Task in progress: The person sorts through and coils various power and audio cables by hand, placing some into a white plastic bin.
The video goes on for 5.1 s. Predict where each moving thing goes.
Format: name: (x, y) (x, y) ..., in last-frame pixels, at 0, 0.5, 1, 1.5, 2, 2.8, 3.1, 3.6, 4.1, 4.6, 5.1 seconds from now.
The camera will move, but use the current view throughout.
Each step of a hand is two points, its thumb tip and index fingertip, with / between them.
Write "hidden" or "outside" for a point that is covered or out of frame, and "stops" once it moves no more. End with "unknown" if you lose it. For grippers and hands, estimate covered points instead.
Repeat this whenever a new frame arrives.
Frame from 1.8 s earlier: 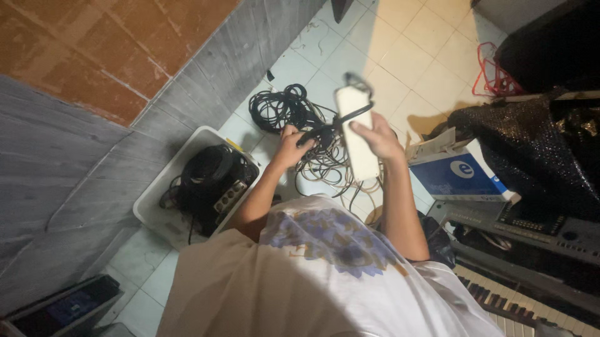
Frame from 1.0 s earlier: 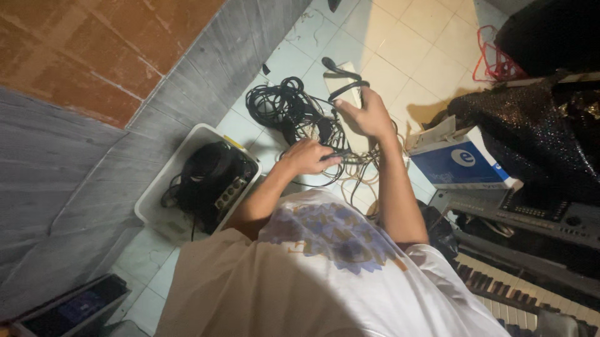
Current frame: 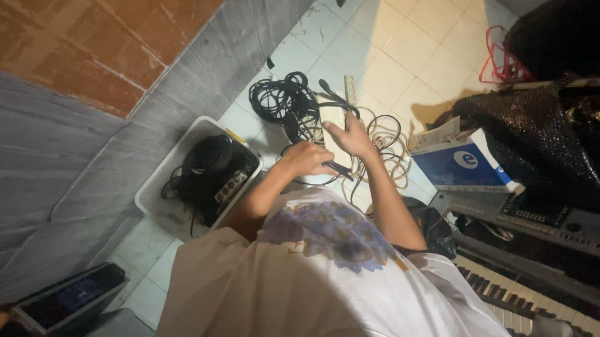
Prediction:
white power strip with black cord: (336, 137) (326, 160) (318, 173) (339, 163) (352, 174) (364, 132) (348, 127) (324, 150) (327, 146) (332, 190) (334, 172)
left hand: (333, 174)/(325, 162) (326, 152)/(328, 129) (300, 113)/(304, 128) (295, 101)/(313, 114) (305, 127)/(299, 123) (341, 173)/(333, 168) (345, 174)/(331, 169) (325, 137)/(324, 138) (328, 170)/(325, 162) (310, 132)/(320, 139) (296, 136)/(318, 132)
right hand: (327, 127)/(338, 123) (328, 145)/(324, 155) (330, 155)/(327, 116) (324, 151)/(327, 136) (337, 173)/(335, 162) (347, 123)/(369, 94) (344, 140)/(348, 115) (330, 159)/(339, 132) (324, 153)/(331, 139) (323, 167)/(314, 161) (327, 134)/(315, 142)

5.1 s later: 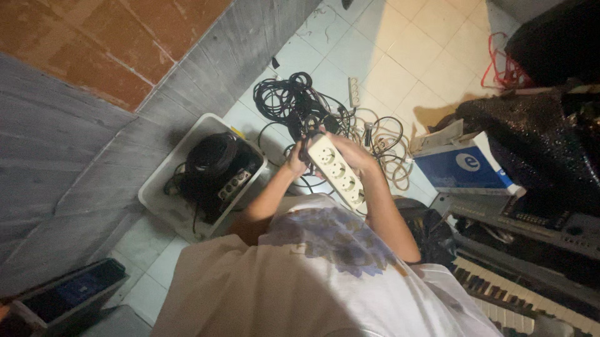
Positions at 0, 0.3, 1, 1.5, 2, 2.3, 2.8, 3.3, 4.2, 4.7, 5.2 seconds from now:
white power strip with black cord: (337, 172) (324, 145) (333, 110) (328, 172) (339, 124) (349, 127) (326, 154) (353, 118) (348, 112) (361, 106) (348, 118)
left hand: (299, 136)/(321, 132) (288, 117)/(306, 115) (330, 153)/(330, 162) (327, 137)/(318, 138) (322, 150)/(319, 162) (330, 155)/(321, 154) (319, 138)/(318, 136) (318, 158)/(306, 161) (331, 150)/(329, 156) (307, 160)/(303, 162) (322, 170)/(310, 171)
right hand: (330, 134)/(318, 142) (326, 148)/(323, 137) (340, 141)/(343, 101) (350, 188)/(340, 177) (355, 155)/(347, 128) (363, 152)/(363, 143) (355, 180)/(343, 169) (369, 136)/(370, 123) (364, 155)/(355, 130) (372, 122)/(366, 116) (351, 137)/(356, 139)

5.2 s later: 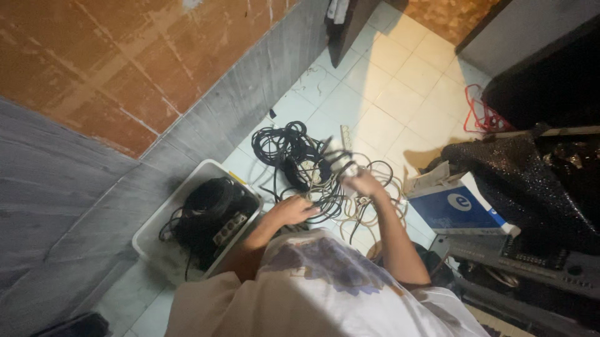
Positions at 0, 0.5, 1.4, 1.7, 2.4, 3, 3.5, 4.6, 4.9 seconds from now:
white power strip with black cord: (341, 163) (322, 200) (359, 171) (323, 200) (332, 146) (350, 129) (343, 170) (329, 154) (335, 141)
left hand: (319, 211)/(308, 213) (326, 159)/(315, 160) (338, 153)/(324, 150) (340, 161)/(326, 157) (323, 194)/(323, 176) (312, 204)/(312, 197) (329, 189)/(314, 179) (308, 176)/(328, 188) (296, 171)/(323, 188)
right hand: (345, 180)/(351, 182) (348, 214)/(352, 211) (363, 198)/(365, 190) (353, 215)/(352, 206) (336, 174)/(332, 162) (358, 156)/(365, 133) (362, 187)/(367, 185) (342, 184)/(336, 167) (343, 166)/(341, 158)

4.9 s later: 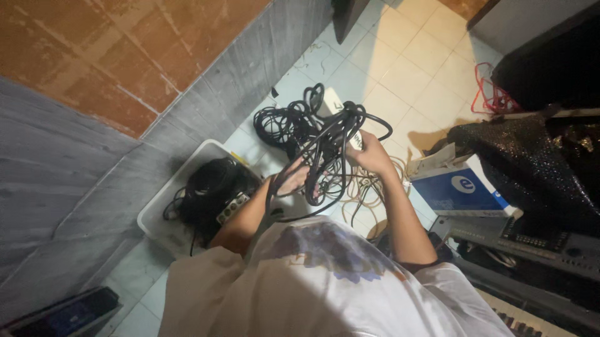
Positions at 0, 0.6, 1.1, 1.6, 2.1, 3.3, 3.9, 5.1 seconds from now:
white power strip with black cord: (339, 122) (352, 121) (324, 182) (329, 181) (321, 162) (317, 119) (331, 112) (331, 164)
left hand: (299, 152)/(326, 170) (294, 151)/(315, 180) (337, 160)/(329, 148) (328, 130)/(329, 127) (312, 141)/(321, 139) (315, 157)/(312, 150) (322, 183)/(309, 181) (329, 149)/(333, 149)
right hand: (347, 148)/(346, 139) (352, 146)/(359, 138) (342, 195)/(339, 192) (358, 200)/(339, 200) (348, 175)/(332, 175) (326, 143)/(320, 131) (339, 138)/(345, 115) (357, 191)/(346, 174)

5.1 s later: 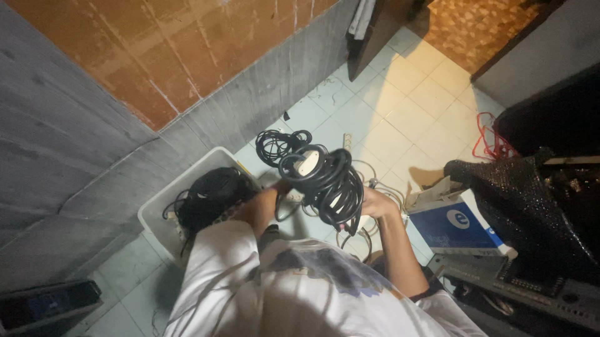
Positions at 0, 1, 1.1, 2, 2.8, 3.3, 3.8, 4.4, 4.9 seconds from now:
white power strip with black cord: (328, 185) (327, 141) (324, 159) (348, 174) (323, 186) (317, 172) (341, 134) (352, 163) (338, 178)
left hand: (328, 171)/(331, 171) (313, 196)/(305, 187) (312, 194)/(308, 181) (287, 124)/(278, 133) (342, 161)/(340, 151) (307, 164)/(311, 162) (309, 181)/(303, 180) (329, 157)/(334, 153) (322, 131)/(316, 128)
right hand: (351, 214)/(342, 196) (328, 166)/(331, 164) (330, 177)/(333, 177) (359, 197)/(351, 192) (339, 205)/(333, 204) (336, 198)/(320, 183) (343, 159)/(346, 143) (354, 181)/(353, 182) (351, 204)/(345, 202)

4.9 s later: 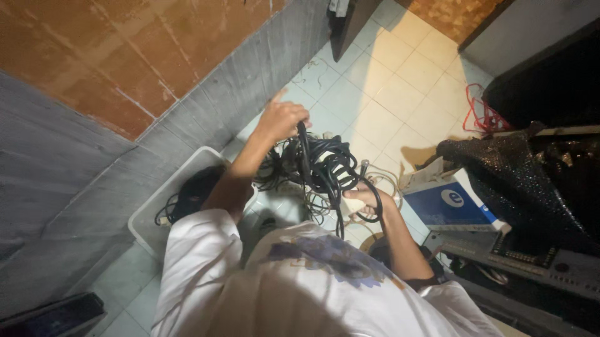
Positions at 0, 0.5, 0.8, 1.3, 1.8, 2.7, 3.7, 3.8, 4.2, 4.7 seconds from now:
white power strip with black cord: (332, 170) (304, 173) (301, 168) (280, 171) (312, 136) (272, 196) (144, 298) (137, 295) (121, 265) (88, 217)
left hand: (311, 124)/(304, 121) (317, 142)/(319, 125) (310, 133)/(305, 117) (292, 168)/(294, 164) (288, 181)/(288, 176) (263, 218)/(262, 221) (156, 297)/(155, 287) (149, 298)/(150, 290) (118, 282)/(118, 271) (89, 226)/(90, 223)
right hand: (347, 195)/(340, 193) (330, 201)/(310, 197) (324, 197)/(307, 194) (300, 202)/(279, 188) (322, 166)/(315, 153) (280, 221)/(288, 225) (164, 326)/(164, 307) (159, 322)/(158, 305) (154, 257)/(154, 257) (105, 217)/(102, 210)

